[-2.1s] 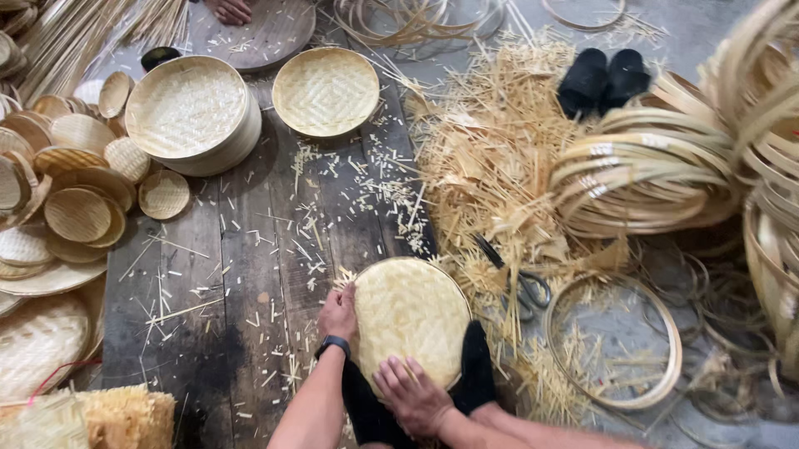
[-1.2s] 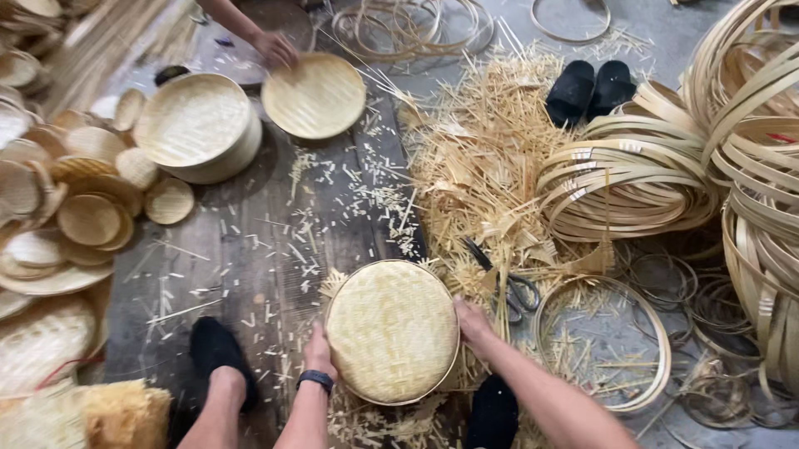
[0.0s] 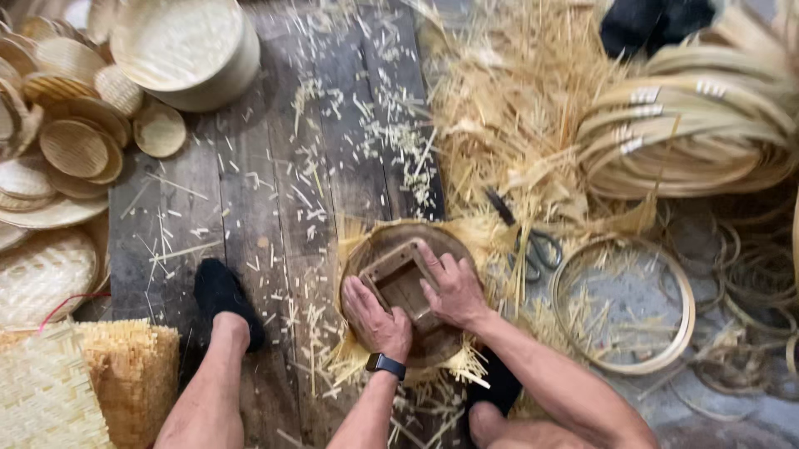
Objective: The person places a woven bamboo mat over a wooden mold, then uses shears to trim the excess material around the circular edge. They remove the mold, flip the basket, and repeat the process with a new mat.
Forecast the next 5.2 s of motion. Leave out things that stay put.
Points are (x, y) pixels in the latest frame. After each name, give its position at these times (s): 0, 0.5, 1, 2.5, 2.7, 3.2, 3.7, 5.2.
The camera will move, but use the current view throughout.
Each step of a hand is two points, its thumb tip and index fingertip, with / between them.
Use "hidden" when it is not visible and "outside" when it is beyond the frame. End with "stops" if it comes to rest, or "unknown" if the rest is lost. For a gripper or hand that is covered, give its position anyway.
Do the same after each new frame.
metal shears: (524, 237) (524, 237) (524, 237) (479, 264) (484, 270) (491, 285) (492, 270) (466, 257)
left hand: (390, 310)/(347, 279) (392, 310)/(358, 278) (393, 310)/(359, 280) (431, 329)/(438, 277) (424, 334)/(438, 285) (443, 313)/(416, 271) (451, 301)/(409, 270) (423, 349)/(421, 293)
right hand: (425, 287)/(423, 243) (519, 250)/(528, 240) (549, 139)/(559, 128) (482, 271)/(498, 262) (493, 273)/(504, 274) (497, 292)/(509, 297) (497, 273)/(512, 273) (481, 265)/(489, 248)

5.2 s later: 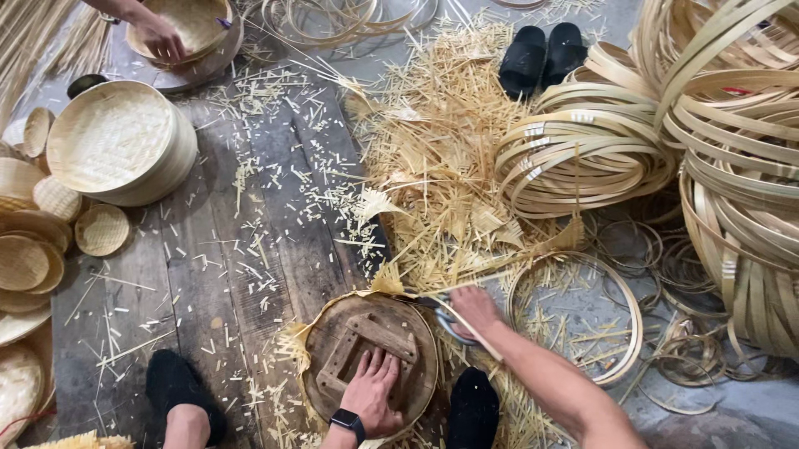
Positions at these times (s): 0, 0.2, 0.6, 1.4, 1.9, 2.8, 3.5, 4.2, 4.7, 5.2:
metal shears: (437, 308) (431, 312) (432, 312) (446, 310) (438, 308) (450, 318) (440, 321) (450, 323) (443, 318) (434, 310)
left hand: (399, 417)/(391, 355) (392, 414)/(387, 354) (421, 351)/(368, 324) (416, 391)/(391, 335) (402, 407)/(401, 345) (410, 385)/(376, 344) (415, 402)/(388, 347) (394, 423)/(396, 359) (380, 425)/(401, 370) (378, 415)/(402, 387)
right hand: (453, 314)/(459, 296) (447, 309)/(454, 302) (451, 318)/(457, 300) (453, 316)/(466, 303) (445, 313)/(459, 303) (459, 325)/(473, 313) (451, 321)/(461, 314) (458, 321)/(471, 312) (471, 324)/(477, 313) (454, 315)/(466, 311)

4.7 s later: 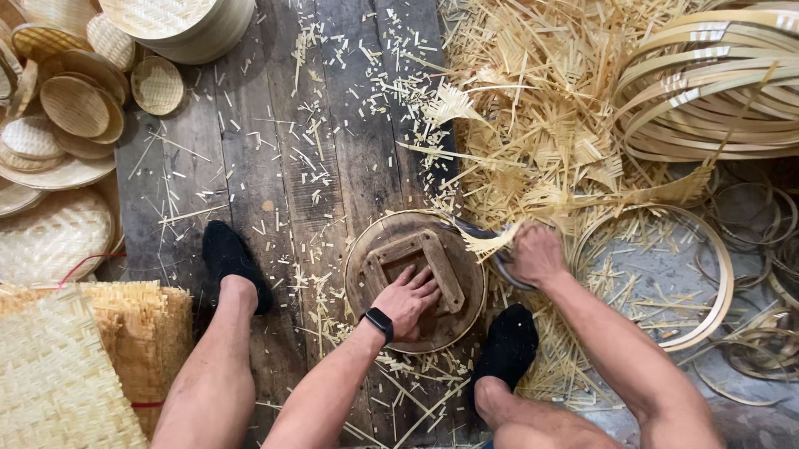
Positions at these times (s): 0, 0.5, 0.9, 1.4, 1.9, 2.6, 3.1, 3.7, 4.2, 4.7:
round woven bamboo tray: (415, 282) (413, 282) (416, 274) (428, 273) (430, 277) (439, 254) (432, 255) (446, 248) (408, 264) outside
round wooden mold: (415, 281) (415, 287) (419, 284) (424, 284) (417, 284) (419, 255) (405, 251) (419, 245) (496, 266) (516, 255)
metal shears: (494, 243) (488, 233) (534, 179) (560, 175) stops
left hand: (411, 331)/(440, 286) (411, 322)/(438, 301) (418, 326)/(442, 302) (449, 209)/(443, 204) (452, 216)/(442, 213) (358, 238)/(351, 241) (381, 310)/(375, 309) (378, 271)/(364, 264) (368, 296)/(374, 301) (413, 212)/(423, 223)
right hand: (519, 253)/(528, 243) (504, 241)/(518, 239) (528, 194)/(539, 186) (488, 259)/(492, 258) (480, 260)/(483, 262) (490, 246)/(497, 236) (477, 262)/(479, 261) (422, 232)/(427, 218) (554, 254)/(524, 236) (590, 240)/(544, 213)

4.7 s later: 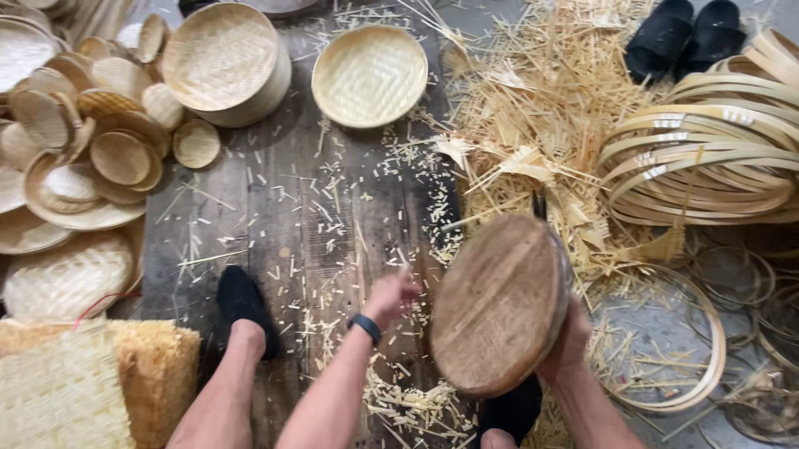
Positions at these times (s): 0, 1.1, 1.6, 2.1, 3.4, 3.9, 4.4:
round wooden mold: (501, 306) (420, 276) hidden hidden hidden hidden hidden
square woven bamboo mat: (60, 390) outside (407, 294) (421, 290) (408, 286) (402, 282) (406, 298)
thin bamboo hoop: (649, 337) (649, 337) (649, 337) (649, 337) (649, 337) (658, 322) (454, 315)
left hand: (405, 267)/(413, 278) (4, 423)/(7, 427) (431, 364)/(441, 338) (360, 300)/(350, 295) (353, 298)/(340, 294) (346, 295)/(324, 282) (344, 230)/(373, 237)
right hand: (565, 287)/(524, 266) (485, 321)/(479, 325) (497, 278)/(486, 278) (479, 286)/(500, 264) (510, 292)/(514, 275) (614, 355)/(612, 353) (595, 363)/(557, 342)

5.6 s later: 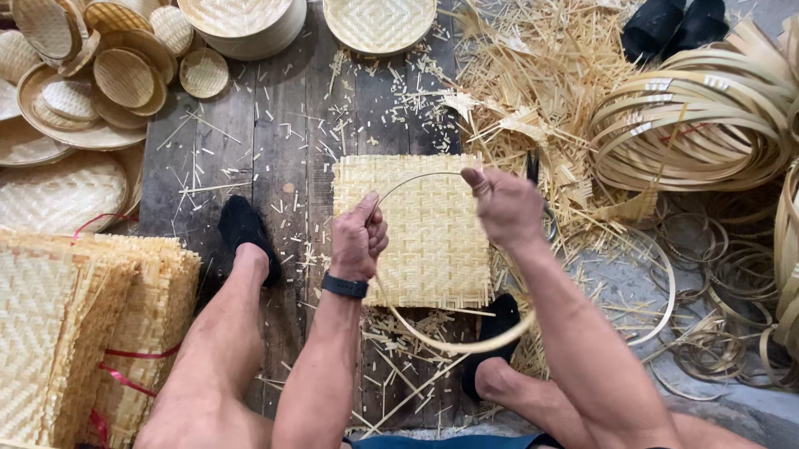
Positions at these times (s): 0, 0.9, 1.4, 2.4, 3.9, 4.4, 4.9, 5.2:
square woven bamboo mat: (412, 231) (412, 231) (412, 231) (412, 231) (428, 206) (424, 218) (418, 228) (418, 231)
thin bamboo hoop: (452, 262) (415, 196) (412, 204) (415, 228) (432, 223) (423, 227) (418, 234) (419, 236)
left hand: (374, 197)/(377, 220) (311, 202)/(325, 217) (319, 213)/(328, 202) (349, 237)/(341, 227) (412, 159)/(413, 153) (413, 158)/(402, 174) (413, 164)/(403, 177) (411, 165)/(403, 179)
right hand: (467, 170)/(479, 193) (513, 193)/(508, 229) (493, 208)/(490, 202) (479, 228)/(485, 220) (404, 273)/(399, 246) (431, 160)/(433, 175) (458, 171)/(456, 200) (459, 170)/(459, 192)

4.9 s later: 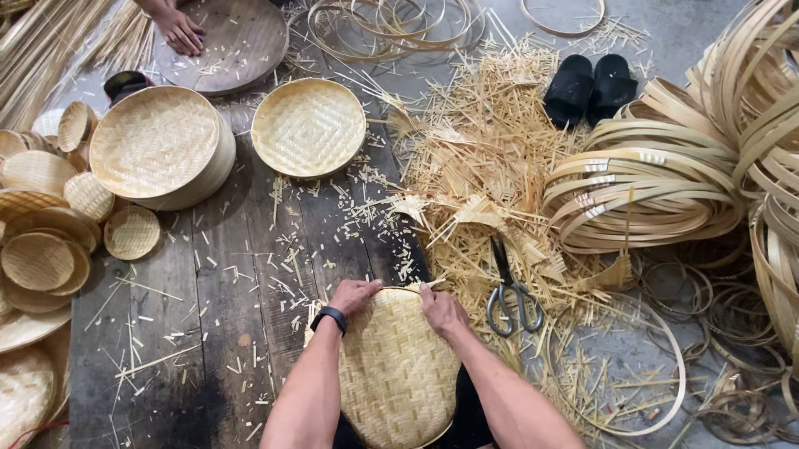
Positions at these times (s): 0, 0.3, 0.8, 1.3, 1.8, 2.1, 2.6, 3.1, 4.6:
round wooden mold: hidden hidden hidden hidden hidden hidden hidden (398, 369) (409, 384)
metal shears: (507, 288) (507, 288) (507, 288) (507, 288) (507, 288) (507, 288) (507, 288) (507, 288) (516, 309)
square woven bamboo mat: (393, 364) (395, 365) (395, 372) (400, 368) (404, 358) (393, 354) (401, 374) (395, 370) (411, 380)
thin bamboo hoop: (396, 367) (397, 368) (397, 373) (402, 370) (404, 361) (393, 357) (401, 375) (400, 370) (411, 384)
left hand: (378, 283)/(372, 296) (378, 283)/(373, 296) (328, 336)/(331, 350) (330, 323)/(340, 330) (341, 316)/(334, 334) (311, 363)/(296, 364) (319, 355)/(327, 364) (311, 360)/(332, 363) (450, 397)/(432, 355)
right hand: (424, 286)/(429, 314) (425, 286)/(431, 304) (334, 315)/(371, 319) (357, 387)/(356, 344) (374, 436)/(360, 405) (413, 347)/(414, 333) (462, 333)/(455, 348) (467, 318)/(451, 330) (511, 343)/(523, 335)

